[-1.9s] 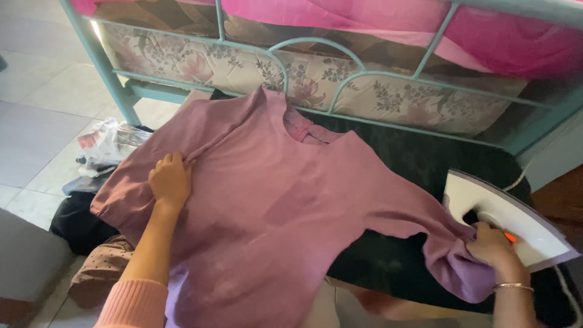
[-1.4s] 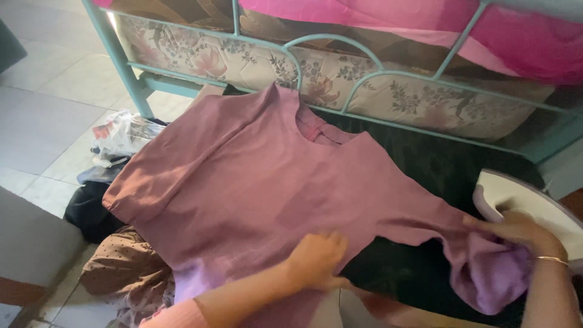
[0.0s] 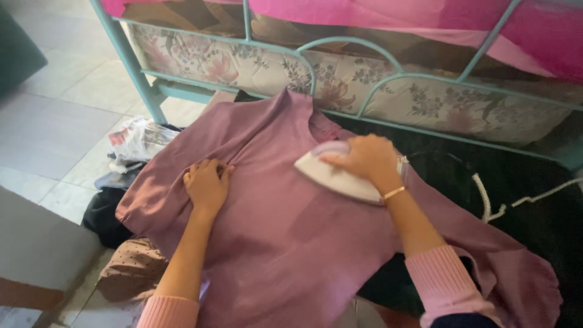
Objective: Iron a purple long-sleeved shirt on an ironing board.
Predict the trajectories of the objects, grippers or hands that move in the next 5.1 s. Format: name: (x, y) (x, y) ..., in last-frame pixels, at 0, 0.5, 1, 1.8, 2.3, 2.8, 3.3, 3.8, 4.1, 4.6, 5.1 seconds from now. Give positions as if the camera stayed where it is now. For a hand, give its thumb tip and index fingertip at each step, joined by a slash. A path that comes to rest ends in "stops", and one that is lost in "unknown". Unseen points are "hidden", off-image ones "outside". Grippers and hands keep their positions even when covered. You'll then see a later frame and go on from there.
white and lilac clothes iron: (351, 173) (335, 189) (321, 202) (347, 226) (363, 244) (319, 191) (322, 196) (338, 208) (313, 188) (324, 215) (314, 206)
left hand: (232, 169)/(223, 168) (230, 169)/(218, 165) (241, 171)/(234, 158) (253, 182)/(248, 168) (253, 183)/(250, 169) (244, 184)/(247, 170) (236, 186)/(243, 168) (240, 187)/(243, 168) (244, 180)/(240, 168) (243, 181)/(239, 167) (241, 177)/(235, 163)
right hand: (321, 167)/(352, 161) (307, 167)/(340, 170) (292, 179)/(324, 179) (315, 211)/(349, 202) (332, 234)/(366, 224) (287, 167)/(319, 169) (294, 171)/(325, 171) (308, 180)/(343, 183) (285, 162)/(317, 162) (290, 189)/(327, 191) (281, 179)/(317, 182)

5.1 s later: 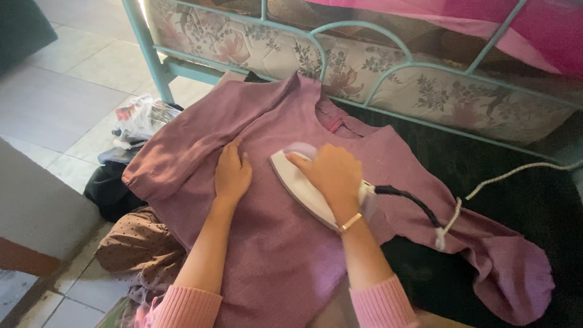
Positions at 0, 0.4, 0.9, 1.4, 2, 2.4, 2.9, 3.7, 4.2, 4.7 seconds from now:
white and lilac clothes iron: (317, 186) (304, 180) (334, 223) (339, 197) (333, 180) (321, 206) (356, 154) (367, 147) stops
left hand: (245, 155)/(240, 141) (234, 147)/(228, 135) (234, 149)/(229, 137) (236, 149)/(232, 137) (236, 150)/(231, 137) (237, 150)/(233, 138) (310, 172)/(304, 154) (331, 195)/(313, 164) stops
right hand: (286, 157)/(321, 164) (274, 152)/(307, 154) (298, 194)/(333, 200) (306, 176)/(339, 171) (307, 152)/(340, 156) (285, 188)/(323, 187) (330, 131)/(361, 135) (341, 124)/(373, 129) stops

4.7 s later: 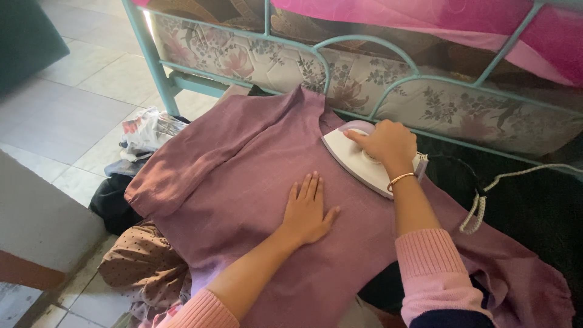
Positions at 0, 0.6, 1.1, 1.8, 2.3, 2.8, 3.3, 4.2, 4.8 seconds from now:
white and lilac clothes iron: (372, 159) (350, 179) (299, 191) (308, 142) (283, 170) (298, 160) (312, 160) (311, 179) (329, 209)
left hand: (337, 209)/(319, 178) (273, 156)/(258, 139) (221, 153)/(203, 145) (230, 155)/(215, 145) (231, 157)/(213, 148) (232, 158)/(217, 147) (240, 162)/(230, 149) (251, 164)/(242, 152) (254, 166)/(246, 154)
right hand: (345, 137)/(379, 142) (326, 161)/(355, 162) (271, 185)/(302, 172) (286, 109)/(313, 116) (256, 139)/(283, 147) (274, 130)/(292, 134) (286, 134)/(317, 135) (281, 150)/(315, 152) (293, 178)/(332, 184)

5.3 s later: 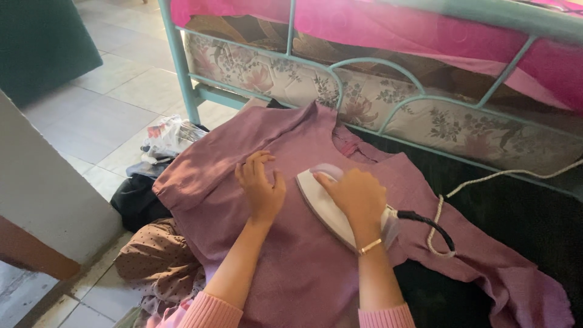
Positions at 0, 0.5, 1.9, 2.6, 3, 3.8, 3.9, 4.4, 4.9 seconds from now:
white and lilac clothes iron: (343, 207) (348, 204) (387, 163) (386, 167) (375, 177) (361, 240) (367, 246) (362, 247) (279, 191)
left hand: (276, 171)/(272, 158) (279, 173)/(274, 161) (330, 210)/(319, 181) (329, 208)/(318, 180) (303, 170)/(294, 153) (300, 169)/(294, 157) (299, 169)/(293, 157) (283, 161)/(275, 152) (248, 164)/(242, 157)
right hand: (315, 175)/(346, 185) (321, 174)/(354, 183) (363, 140)/(393, 147) (363, 144)/(392, 151) (351, 159)/(379, 164) (328, 211)/(362, 213) (330, 219)/(362, 221) (328, 221)/(364, 229) (247, 166)/(267, 168)

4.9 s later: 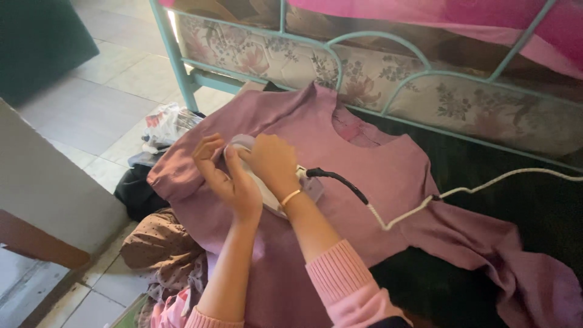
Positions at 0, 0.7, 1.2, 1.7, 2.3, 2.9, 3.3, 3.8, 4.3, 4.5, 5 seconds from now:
white and lilac clothes iron: (269, 177) (362, 187) (342, 193) (315, 174) (384, 151) (415, 152) (483, 174) (553, 198) (550, 202) stops
purple long-sleeved shirt: (305, 208) (305, 208) (305, 208) (305, 208) (305, 208) (305, 208) (305, 208) (305, 208) (305, 208) (310, 211) (336, 241)
left hand: (229, 150)/(222, 142) (251, 150)/(243, 145) (264, 153)/(257, 146) (272, 151)/(263, 145) (326, 172)/(313, 151) (353, 205)/(335, 169) (356, 205)/(338, 170) (354, 211)/(337, 175) (334, 229)/(328, 210) (337, 223)/(333, 217) (385, 288)/(386, 281)
right hand: (233, 151)/(256, 152) (332, 160)/(360, 163) (313, 179)/(329, 172) (284, 156)/(309, 150) (357, 126)/(387, 130) (389, 129)/(423, 134) (456, 145)/(489, 161) (485, 189)/(507, 190) (440, 181)/(471, 177) (441, 182)/(449, 188) (534, 247)/(542, 245)

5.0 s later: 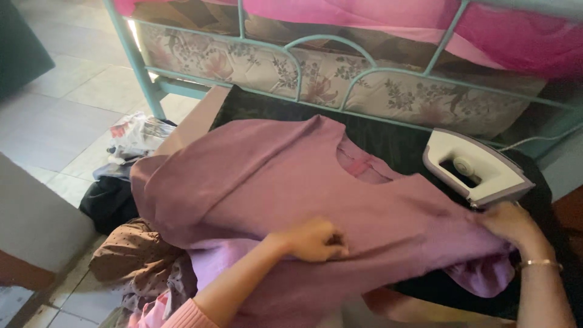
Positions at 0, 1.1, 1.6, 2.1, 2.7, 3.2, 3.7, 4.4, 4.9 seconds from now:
white and lilac clothes iron: (475, 169) (475, 169) (475, 169) (475, 169) (475, 169) (475, 169) (475, 169) (477, 164) (353, 166)
purple long-sleeved shirt: (305, 223) (285, 196) (282, 194) (292, 201) (294, 212) (294, 211) (295, 227) (296, 224) (290, 224)
left hand: (342, 250)/(345, 246) (181, 48)/(178, 51) (231, 126)/(220, 123) (223, 140)/(215, 139) (201, 263)/(201, 262) (208, 287)/(208, 279) outside (198, 160)/(185, 166) (202, 161)/(193, 167)
right hand: (473, 211)/(480, 209) (330, 146)/(329, 137) (332, 138)/(336, 123) (382, 152)/(391, 143) (367, 301)/(343, 272) (353, 256)/(339, 246) outside/(362, 303) (436, 173)/(448, 165) (349, 156)/(365, 150)

